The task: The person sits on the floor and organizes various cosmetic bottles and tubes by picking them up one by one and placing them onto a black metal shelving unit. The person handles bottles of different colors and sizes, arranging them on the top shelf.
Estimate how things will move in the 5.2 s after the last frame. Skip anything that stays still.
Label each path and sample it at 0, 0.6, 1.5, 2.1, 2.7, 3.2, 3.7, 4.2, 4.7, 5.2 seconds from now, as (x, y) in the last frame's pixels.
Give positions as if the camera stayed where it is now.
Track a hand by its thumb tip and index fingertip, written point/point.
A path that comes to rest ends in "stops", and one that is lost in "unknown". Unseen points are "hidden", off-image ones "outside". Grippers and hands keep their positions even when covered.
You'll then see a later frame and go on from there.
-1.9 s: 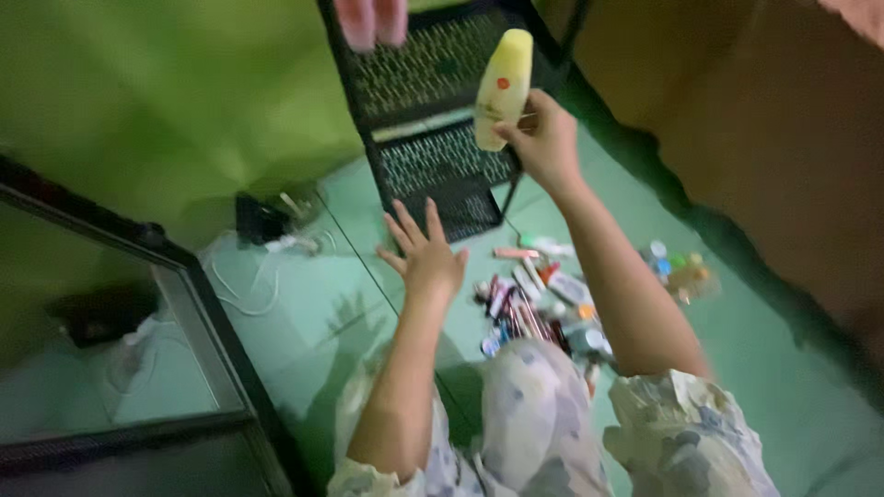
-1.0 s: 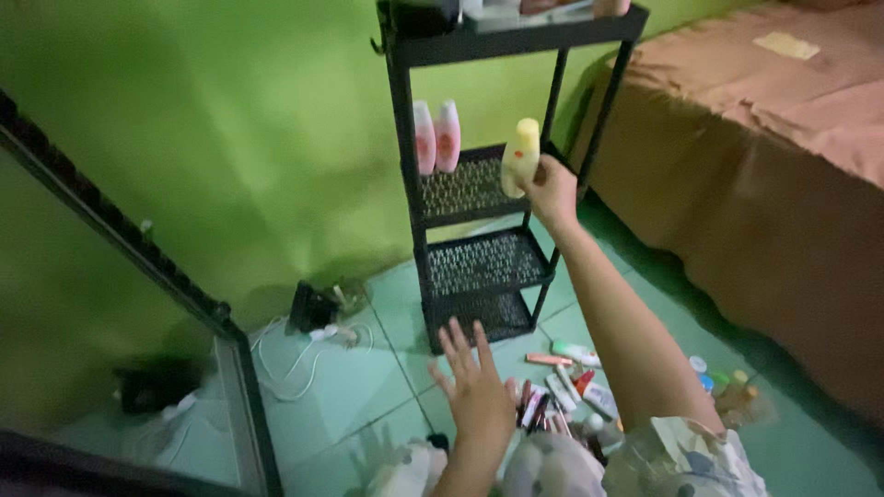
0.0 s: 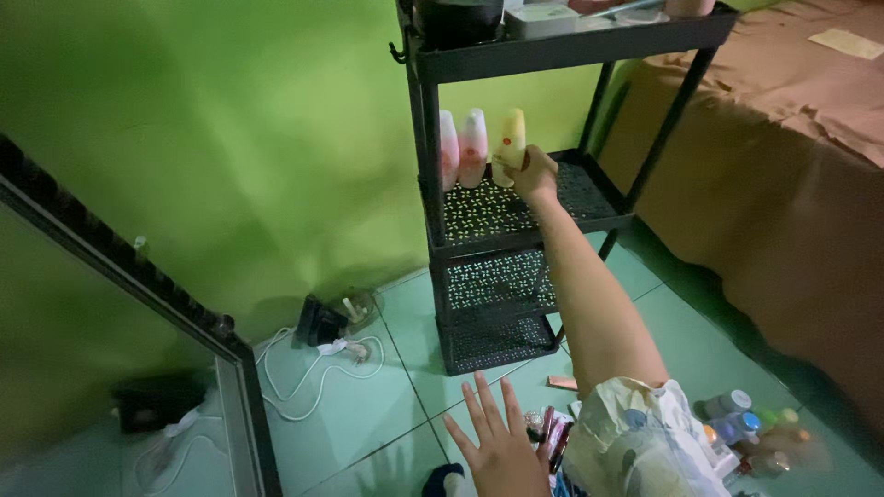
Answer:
yellow lotion bottle with darker base: hidden hidden hidden (762, 410) (762, 410) (762, 410) (765, 408) (796, 384) (739, 382) (559, 349)
left hand: (547, 450)/(498, 380) (550, 451)/(502, 381) (529, 408)/(488, 347) (576, 434)/(564, 380) (651, 467)/(633, 405) outside/(647, 445) outside/(646, 437) outside/(653, 436) (658, 469)/(648, 396) (577, 380)/(543, 337)
right hand: (506, 170)/(522, 158) (500, 167)/(515, 156) (568, 312)/(588, 269) (576, 442)/(607, 411) (653, 449)/(690, 423) (763, 472)/(780, 456) (753, 415)/(769, 383) (810, 391)/(811, 371) (770, 378)/(763, 349) (569, 356)/(574, 328)

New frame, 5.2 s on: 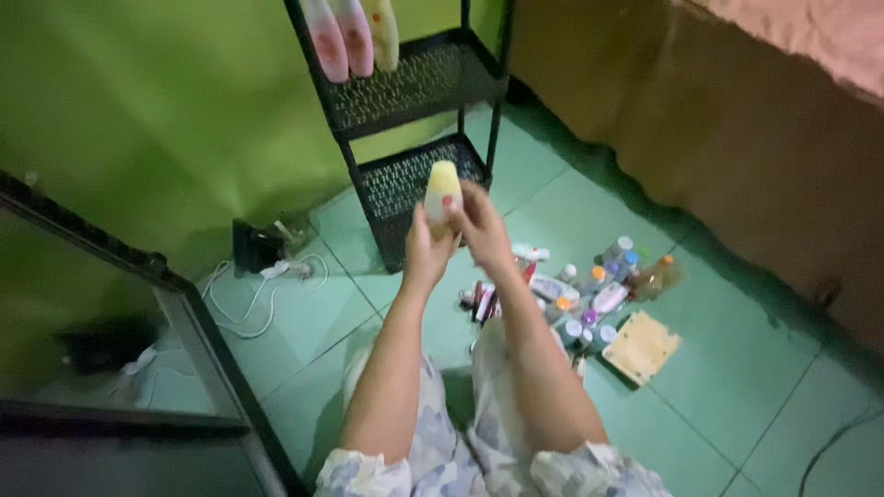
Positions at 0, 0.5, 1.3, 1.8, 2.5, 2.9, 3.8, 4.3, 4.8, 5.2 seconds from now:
yellow lotion bottle with darker base: (442, 202) (452, 209) (459, 209) (446, 54) (427, 43) (414, 40) (400, 39) stops
left hand: (460, 225)/(431, 198) (454, 254)/(431, 209) (454, 268)/(420, 225) (456, 258)/(429, 216) (441, 254)/(405, 218) (441, 255)/(405, 221) (437, 257)/(402, 222) (439, 250)/(403, 216) (426, 257)/(392, 216) (427, 254)/(395, 213)
right hand: (452, 208)/(455, 186) (453, 219)/(451, 212) (455, 224)/(458, 218) (447, 79)/(459, 57) (434, 63)/(447, 46) (422, 65)/(433, 48) (431, 68)/(439, 41) (426, 190)/(433, 156) (441, 239)/(447, 206) (442, 242)/(443, 206)

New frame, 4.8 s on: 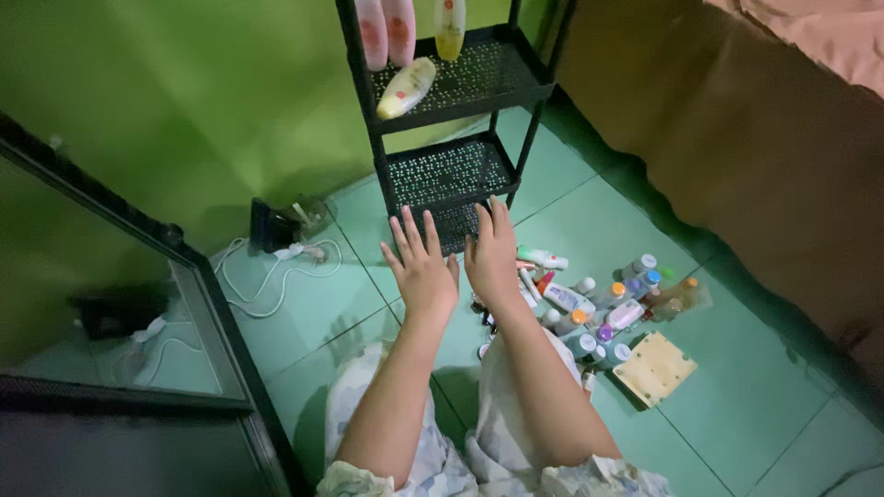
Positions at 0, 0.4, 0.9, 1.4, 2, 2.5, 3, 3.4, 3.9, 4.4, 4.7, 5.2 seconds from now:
pale yellow lotion bottle: (406, 88) (406, 88) (406, 88) (406, 88) (406, 88) (406, 88) (406, 88) (406, 88) (411, 94) (460, 15) (473, 20) (459, 14)
left hand: (454, 259)/(424, 213) (456, 255)/(427, 210) (455, 243)/(434, 192) (430, 183)/(398, 135) (422, 168)/(389, 123) (424, 175)/(390, 131) stops
right hand: (472, 241)/(482, 207) (472, 244)/(478, 207) (461, 248)/(472, 216) (462, 246)/(467, 213) (485, 77)/(488, 55) (460, 71)/(467, 58) (438, 63)/(446, 48) (451, 65)/(461, 50) (433, 99)/(410, 87) (455, 62)/(474, 19) (474, 56)/(493, 25) (461, 54)/(476, 37)

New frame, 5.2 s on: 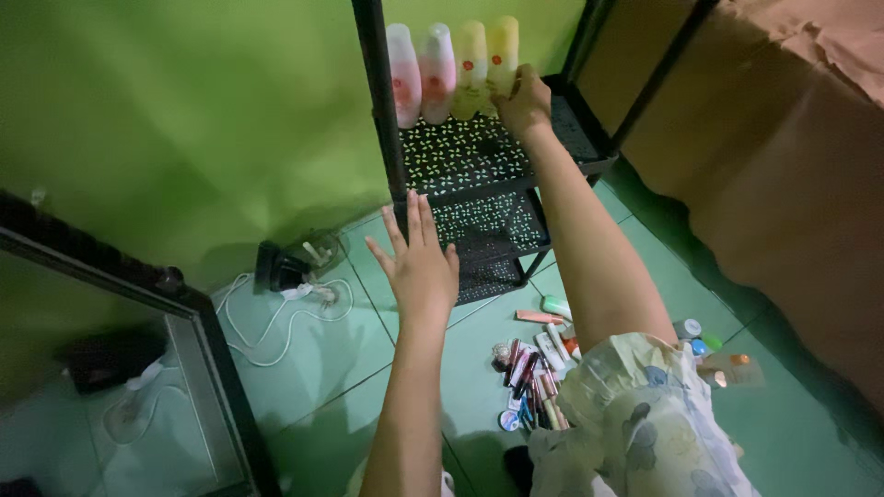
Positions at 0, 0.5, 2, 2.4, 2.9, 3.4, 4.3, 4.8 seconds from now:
orange-capped yellow bottle: (721, 364) (721, 364) (721, 364) (721, 364) (721, 364) (721, 364) (721, 364) (719, 332)
left hand: (449, 248)/(417, 198) (450, 249)/(419, 197) (590, 376)/(570, 319) (584, 366)/(561, 314) (586, 352)/(556, 304) (587, 354)/(575, 311) (591, 364)/(575, 315) (597, 389)/(584, 336)
right hand: (494, 97)/(513, 78) (494, 100)/(513, 83) (626, 434)/(679, 418) (679, 448)/(722, 433) (729, 468)/(792, 471) (717, 466)/(777, 465) (689, 444)/(737, 437) (729, 337)/(739, 315)

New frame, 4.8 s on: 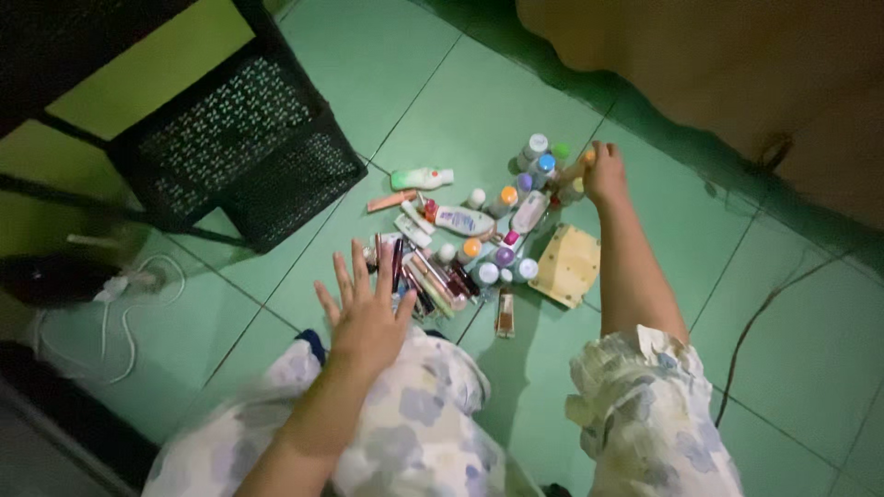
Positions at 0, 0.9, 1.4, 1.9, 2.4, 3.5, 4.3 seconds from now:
orange-capped yellow bottle: (575, 168) (580, 159) (406, 251) (352, 228) (351, 261) (235, 218) (169, 221)
white and green lotion bottle: (421, 178) (421, 178) (421, 178) (421, 178) (428, 184) (376, 186) (284, 235)
left hand: (413, 294)/(384, 243) (423, 287)/(394, 240) (435, 274)/(403, 232) (388, 256)/(370, 259) (382, 272)/(387, 278) (294, 235)/(261, 215) (231, 246)/(232, 218)
right hand: (591, 168)/(595, 141) (614, 140)/(610, 125) (420, 217)/(398, 212) (463, 187)/(465, 177) (448, 184)/(443, 179) (411, 125)/(375, 78) (291, 173)/(281, 148)

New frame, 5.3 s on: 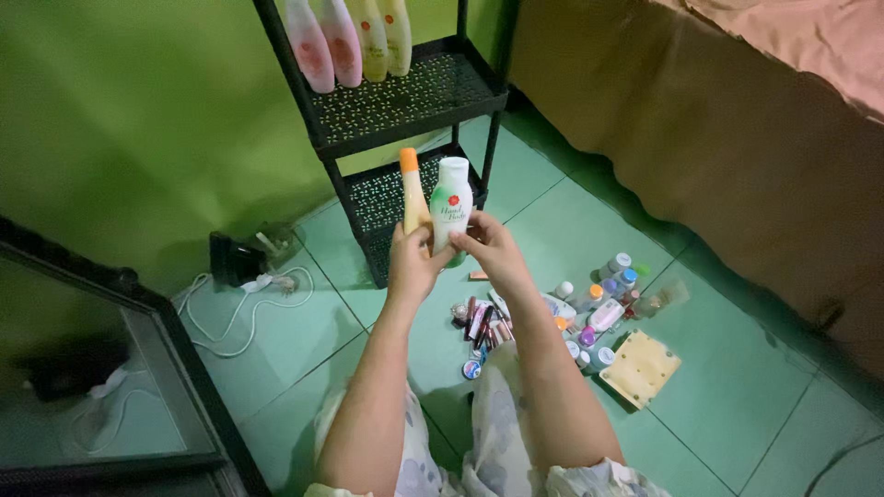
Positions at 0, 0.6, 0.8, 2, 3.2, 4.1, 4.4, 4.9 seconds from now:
orange-capped yellow bottle: (414, 202) (423, 198) (406, 199) (439, 200) (399, 167) stops
white and green lotion bottle: (450, 210) (466, 198) (468, 196) (481, 192) (434, 36) (430, 29) stops
left hand: (456, 246)/(440, 231) (455, 232)/(392, 184) (409, 223)/(412, 205) (422, 230)/(419, 196) (379, 192)/(380, 160) stops
right hand: (454, 235)/(454, 219) (472, 217)/(468, 204) (476, 218)/(470, 203) (481, 211)/(482, 200) (440, 55)/(455, 35) (448, 68)/(449, 54) (444, 66)/(443, 54) (441, 73)/(444, 56)

